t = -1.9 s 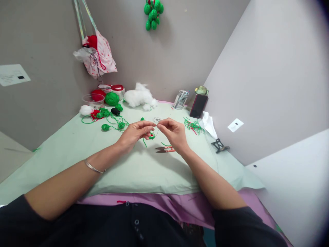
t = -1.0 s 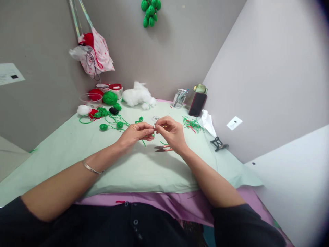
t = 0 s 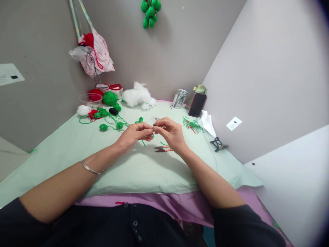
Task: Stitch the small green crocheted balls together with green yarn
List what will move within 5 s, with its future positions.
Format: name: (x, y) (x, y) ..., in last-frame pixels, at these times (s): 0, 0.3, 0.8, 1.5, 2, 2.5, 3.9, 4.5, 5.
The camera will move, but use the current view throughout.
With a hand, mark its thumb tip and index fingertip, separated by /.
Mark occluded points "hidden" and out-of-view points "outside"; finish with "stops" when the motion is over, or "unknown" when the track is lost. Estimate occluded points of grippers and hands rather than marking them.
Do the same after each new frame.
needle with dark thread: (154, 128) (153, 128) (157, 128) (151, 128) (150, 130) (155, 123) (166, 126) (169, 127) (171, 125)
left hand: (154, 130)/(154, 132) (155, 131)/(154, 132) (156, 134)/(154, 136) (148, 124)/(145, 126) (149, 126)/(146, 129) (152, 125)/(151, 130) (153, 134)/(150, 136) (153, 132)/(150, 137) (153, 136)/(150, 138)
right hand: (153, 128)/(155, 129) (153, 128)/(155, 129) (160, 123)/(161, 125) (155, 130)/(155, 134) (152, 132)/(150, 131) (160, 124)/(161, 124) (180, 110)/(180, 108) (186, 108)/(186, 106) (188, 107)/(189, 106)

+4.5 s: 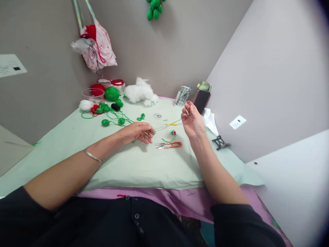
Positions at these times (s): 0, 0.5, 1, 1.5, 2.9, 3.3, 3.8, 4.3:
needle with dark thread: (172, 123) (174, 121) (166, 130) (170, 121) (155, 128) (159, 125) (169, 124) (170, 130)
left hand: (155, 127)/(152, 133) (155, 132)/(153, 134) (155, 129)/(151, 131) (153, 129)/(149, 130) (156, 132)/(151, 133) (154, 129)/(149, 130) (155, 138)/(154, 140) (158, 149)/(156, 152)
right hand: (189, 104)/(190, 103) (192, 103)/(193, 102) (177, 112)/(177, 109) (188, 106)/(190, 104) (158, 123)/(157, 124) (167, 119)/(166, 117) (180, 107)/(183, 106) (179, 110)/(182, 105)

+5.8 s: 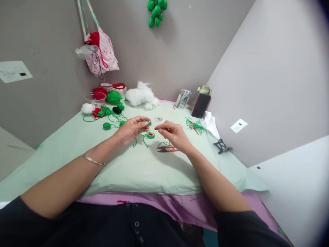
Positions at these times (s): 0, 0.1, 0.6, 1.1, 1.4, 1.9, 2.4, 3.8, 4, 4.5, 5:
needle with dark thread: (155, 130) (155, 130) (155, 131) (155, 130) (155, 129) (157, 129) (157, 129) (169, 127) (176, 124) (178, 123) (156, 136)
small green and red crocheted piece: (149, 124) (149, 124) (150, 126) (151, 126) (152, 127) (153, 128) (152, 128) (155, 136) (154, 137) (154, 137) (151, 130)
left hand: (151, 123)/(150, 121) (152, 124)/(150, 122) (153, 126)/(150, 123) (153, 124)/(151, 124) (153, 126)/(152, 125) (154, 127)/(153, 126) (153, 128)/(153, 127) (157, 138)/(156, 136) (157, 137)/(155, 136) (156, 138)/(155, 136) (154, 130)/(150, 128)
right hand: (159, 130)/(155, 131) (159, 130)/(155, 131) (159, 132)/(155, 132) (159, 130)/(156, 131) (158, 130)/(156, 131) (158, 131)/(156, 130) (160, 131)/(156, 129) (178, 111)/(179, 117) (192, 106)/(193, 113) (197, 106)/(199, 113) (158, 135)/(159, 137)

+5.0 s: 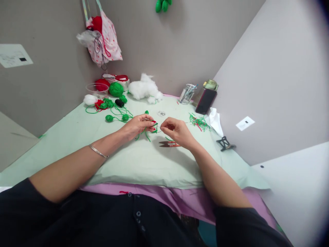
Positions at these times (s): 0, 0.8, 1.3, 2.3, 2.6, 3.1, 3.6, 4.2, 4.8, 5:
needle with dark thread: (160, 130) (158, 128) (159, 128) (159, 127) (159, 127) (159, 126) (158, 127) (161, 125) (164, 125) (172, 122)
small green and red crocheted piece: (155, 123) (157, 126) (157, 125) (155, 122) (155, 122) (155, 122) (156, 123) (158, 125) (160, 128) (160, 128)
left hand: (157, 124)/(153, 122) (159, 129)/(155, 125) (155, 127)/(157, 126) (152, 125)/(153, 123) (151, 124)/(153, 123) (151, 124)/(153, 122) (151, 124)/(154, 124) (158, 128)/(157, 125) (163, 131)/(158, 127) (163, 129)/(159, 126)
right hand: (162, 128)/(163, 131) (160, 128)/(161, 131) (161, 123)/(159, 124) (159, 127)/(157, 124) (159, 126)/(157, 124) (158, 126)/(157, 124) (157, 124)/(158, 125) (163, 121)/(163, 121) (166, 118)/(168, 120) (177, 111)/(181, 114)

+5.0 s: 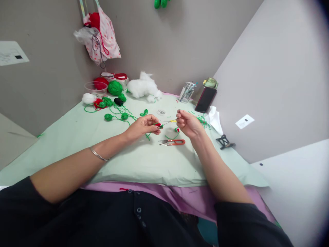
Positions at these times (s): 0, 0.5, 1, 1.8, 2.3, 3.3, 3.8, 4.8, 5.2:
needle with dark thread: (171, 121) (177, 119) (175, 118) (162, 124) (163, 123) (159, 122) (165, 122) (160, 126) (160, 125)
small green and red crocheted piece: (159, 126) (157, 123) (156, 120) (155, 119) (157, 119) (157, 121) stops
left hand: (162, 128)/(158, 125) (160, 125)/(152, 122) (158, 122)/(154, 118) (157, 118)/(153, 121) (158, 120)/(156, 121) (159, 123)/(155, 123) stops
right hand: (176, 109)/(180, 112) (192, 106)/(196, 111) (181, 107)/(182, 109) (165, 122)/(164, 126) (166, 121)/(164, 123) (161, 122)/(157, 120) (169, 115)/(168, 119) (162, 126)/(160, 128) (162, 125)/(161, 128)

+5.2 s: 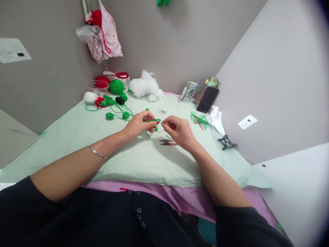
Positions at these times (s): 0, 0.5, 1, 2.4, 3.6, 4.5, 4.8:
needle with dark thread: (162, 125) (161, 126) (159, 123) (160, 121) (161, 122) (164, 116) (159, 124)
right hand: (164, 125)/(162, 127) (163, 127)/(162, 130) (161, 123)/(160, 125) (163, 122)/(158, 122) (162, 123)/(159, 124) (165, 119)/(163, 118) (160, 124)/(158, 125)

